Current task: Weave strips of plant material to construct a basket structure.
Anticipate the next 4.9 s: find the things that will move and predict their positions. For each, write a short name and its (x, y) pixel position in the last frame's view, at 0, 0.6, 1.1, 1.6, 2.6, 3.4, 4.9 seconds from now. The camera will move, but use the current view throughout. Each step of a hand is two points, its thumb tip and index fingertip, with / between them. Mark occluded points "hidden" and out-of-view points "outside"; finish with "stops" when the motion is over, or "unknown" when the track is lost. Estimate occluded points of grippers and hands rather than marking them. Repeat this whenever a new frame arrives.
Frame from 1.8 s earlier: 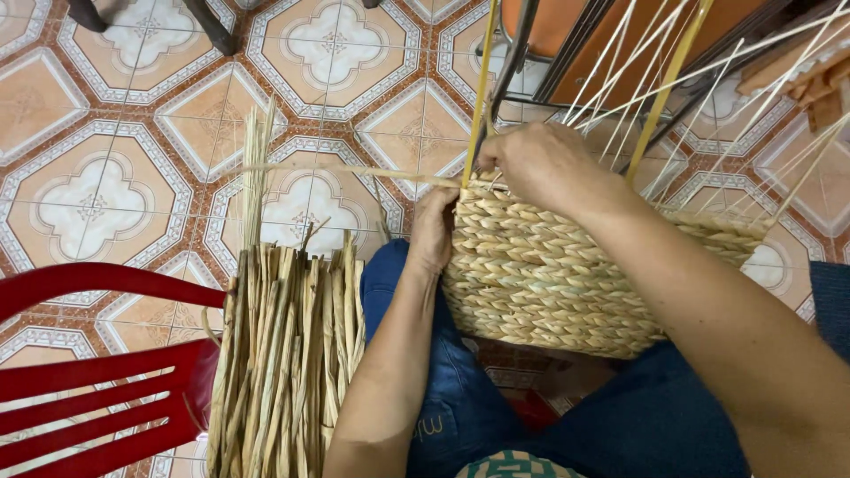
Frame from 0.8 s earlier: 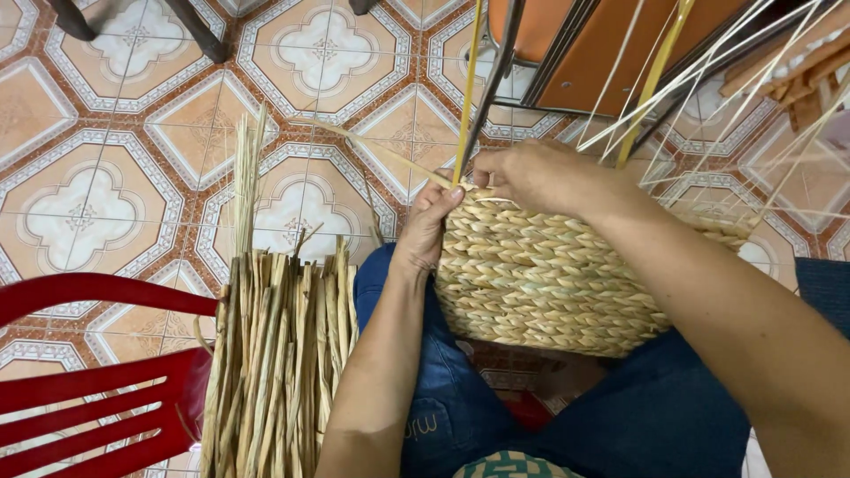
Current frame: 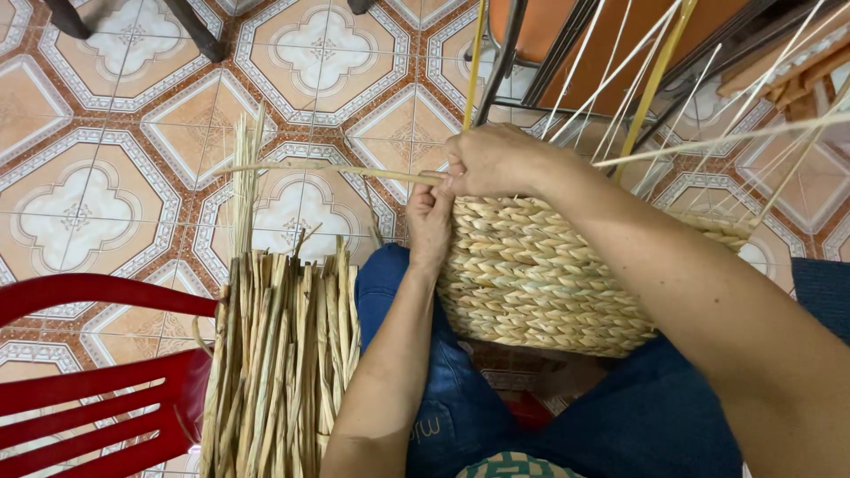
woven straw basket with upright stakes: (582, 272) (582, 270) (590, 271) (611, 278) (604, 275) (604, 278) (605, 284)
thin brownish dried plant strip: (339, 169) (323, 182) (327, 190) (392, 191) (527, 194) (474, 165) (532, 233)
flat pale yellow dried plant strip: hidden (565, 155) (498, 280) (515, 277) (520, 269) (497, 261) (601, 171)
left hand: (451, 181)/(452, 178) (452, 177)/(450, 183) (457, 177)/(453, 185) (469, 193)/(480, 175) (501, 186)/(502, 176) (482, 197)/(488, 187) (506, 186)/(499, 177)
right hand: (447, 193)/(468, 178) (481, 224)/(483, 208) (549, 378)/(541, 350) (537, 213)/(516, 208) (537, 211)/(552, 212) (492, 192)/(477, 209) (564, 175)/(544, 171)

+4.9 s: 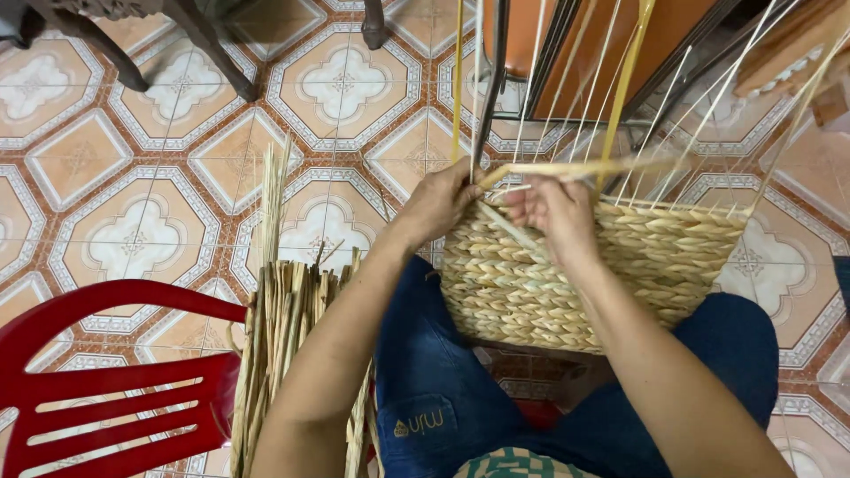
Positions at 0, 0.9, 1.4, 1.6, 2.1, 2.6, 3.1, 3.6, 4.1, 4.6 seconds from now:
thin brownish dried plant strip: (511, 231) (525, 248) (518, 239) (504, 226) (583, 161) (527, 198) (535, 198) (541, 224) (548, 250) (530, 243)
flat pale yellow dried plant strip: (571, 169) (519, 201) (535, 203) (566, 214) (641, 202) (526, 217) (536, 217) (548, 218) (644, 173) (544, 199)
left hand: (483, 189)/(477, 181) (481, 194)/(487, 185) (498, 199)/(494, 175) (489, 189)/(487, 183) (495, 191)/(490, 184) (497, 194)/(500, 187) (511, 195)/(504, 171) (519, 215)/(518, 194) (504, 196)/(498, 189) (512, 194)/(511, 193)
right hand: (536, 175)/(520, 173) (521, 209)/(542, 217) (536, 220)/(554, 220) (509, 248)/(520, 251) (512, 194)/(505, 182) (532, 210)/(544, 190) (537, 211)/(567, 215) (573, 235)/(568, 235) (518, 182)/(518, 172) (553, 208)/(556, 189)

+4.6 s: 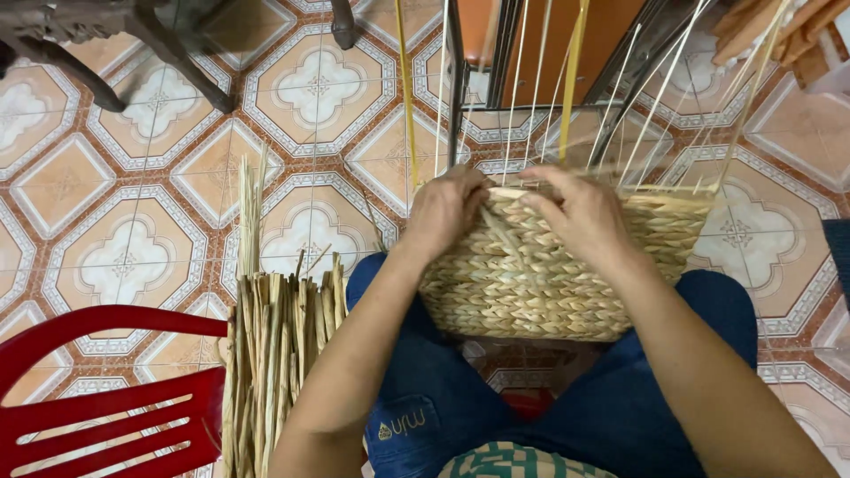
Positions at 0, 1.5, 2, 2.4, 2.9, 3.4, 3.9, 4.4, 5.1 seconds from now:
thin brownish dried plant strip: (505, 239) (517, 178) hidden hidden hidden hidden (568, 238) (549, 222) (542, 160)
flat pale yellow dried plant strip: (515, 194) hidden (535, 216) (530, 206) (533, 205) (604, 171) (546, 198) (550, 194) (559, 212)
left hand: (482, 192)/(482, 190) (495, 189)/(490, 180) (514, 198)/(520, 191) (494, 192)/(484, 182) (520, 206)/(523, 191) (513, 181)/(506, 182) (524, 188)/(533, 191) (523, 186)/(517, 178) (533, 188)/(526, 186)
right hand: (525, 202)/(528, 182) (513, 190)/(501, 176) (538, 205)/(553, 196) (537, 205)/(566, 209) (545, 215)/(534, 214) (534, 200)/(527, 194) (559, 211)/(576, 201) (556, 209)/(580, 205) (547, 180)/(545, 177)

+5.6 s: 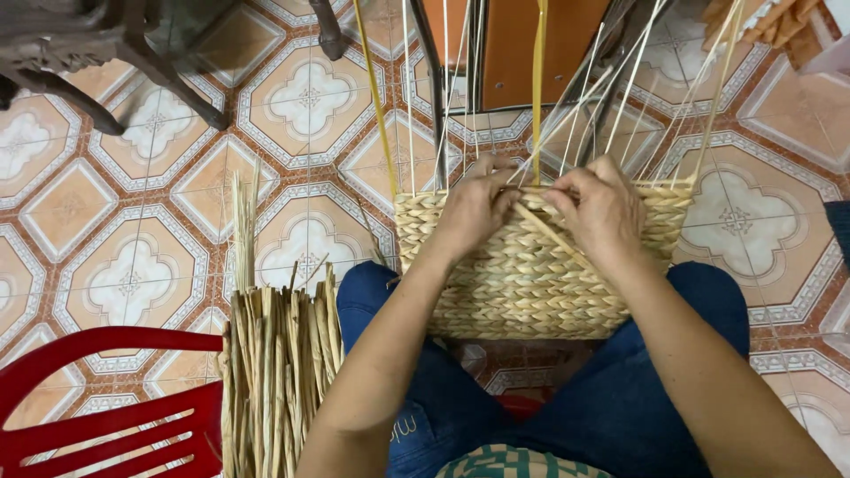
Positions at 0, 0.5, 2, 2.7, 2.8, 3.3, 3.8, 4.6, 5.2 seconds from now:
woven straw basket with upright stakes: (539, 262) (538, 263) (521, 258) (536, 248) (538, 249) (531, 261) (543, 265) stops
flat pale yellow dried plant strip: (555, 236) (550, 221) (536, 220) (545, 216) (549, 218) (568, 251) (591, 251) (566, 249) (574, 211)
long tan dried plant strip: hidden hidden hidden (287, 386) (290, 385) (492, 273) (707, 310) (704, 225) (756, 232)
left hand: (519, 194)/(527, 179) (505, 191)/(505, 185) (399, 228)/(389, 215) (295, 314)/(290, 313) (296, 314)/(295, 311) (471, 288)/(467, 286) (517, 199)/(513, 180) (517, 216)/(509, 211) (533, 216)/(534, 189)
right hand: (545, 203)/(561, 197) (545, 201)/(573, 202) (568, 204)/(580, 204) (583, 204)/(585, 198) (580, 200)/(583, 194) (485, 288)/(480, 263) outside/(842, 246) (518, 204)/(522, 196) (610, 228)/(608, 213)

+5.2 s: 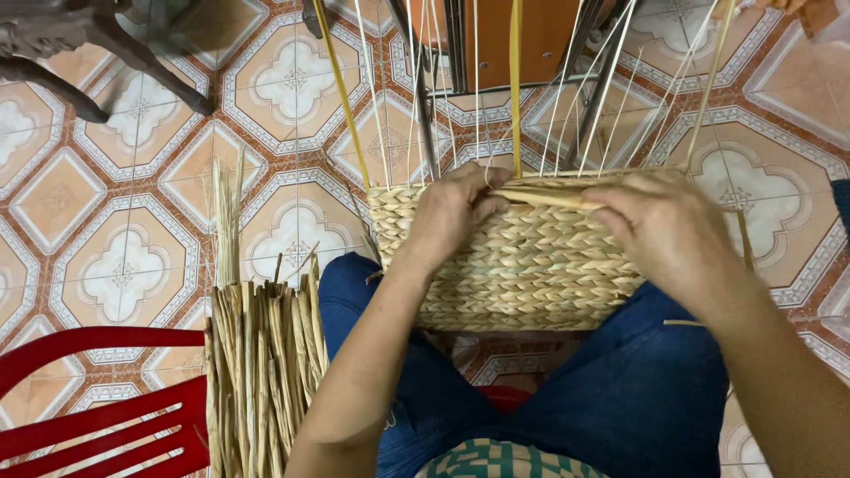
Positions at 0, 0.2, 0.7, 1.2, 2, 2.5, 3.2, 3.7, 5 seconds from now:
flat pale yellow dried plant strip: (551, 199) (575, 171) (526, 194) (520, 200) (505, 202) hidden hidden hidden (536, 211)
long tan dried plant strip: (737, 219) (628, 201) (579, 235) (576, 240) (598, 257) (598, 244) (622, 242) (643, 298) (672, 291)
left hand: (511, 204)/(511, 176) (503, 189)/(506, 177) (494, 224)/(506, 197) (495, 222)/(506, 196) (501, 223)/(499, 200) (499, 194)/(493, 181) (523, 220)/(526, 180) (524, 197)/(529, 187) (514, 175)/(520, 168)
right hand: (589, 216)/(587, 200) (638, 158)/(643, 154) (536, 171)/(526, 169) (523, 163)/(515, 163) (511, 173)/(513, 179) (530, 183)/(516, 177) (548, 174)/(543, 185) (538, 167)/(536, 189) (551, 240)/(551, 213)

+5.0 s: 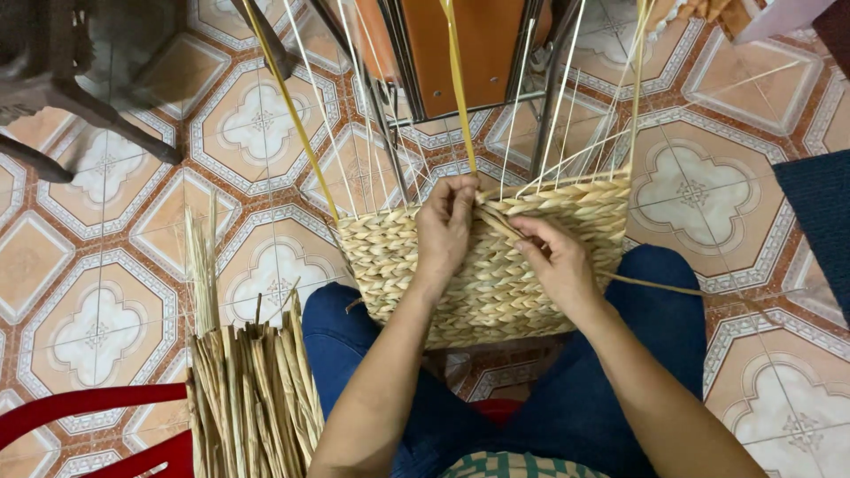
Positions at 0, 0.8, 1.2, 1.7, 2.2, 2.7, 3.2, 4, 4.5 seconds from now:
flat pale yellow dried plant strip: (497, 219) (547, 216) (570, 215) (550, 228) (531, 241) (524, 215) (524, 214) (519, 185) hidden
long tan dried plant strip: (631, 280) (634, 291) (639, 302) (609, 173) (630, 123) (658, 160) (680, 253) (677, 270) (657, 129)
left hand: (472, 187)/(477, 180) (523, 229)/(528, 206) (472, 219)/(478, 200) (489, 200)/(479, 190) (484, 193)/(485, 200) (511, 200)/(511, 187) (497, 190)/(501, 187) (504, 195)/(501, 198) (512, 194)/(509, 193)
right hand: (516, 244)/(513, 220) (512, 228)/(507, 204) (532, 205)/(519, 200) (514, 214)/(511, 202) (538, 183)/(526, 187) (523, 209)/(524, 182) (527, 199)/(533, 193) (522, 189)/(512, 185) (547, 185)/(538, 166)

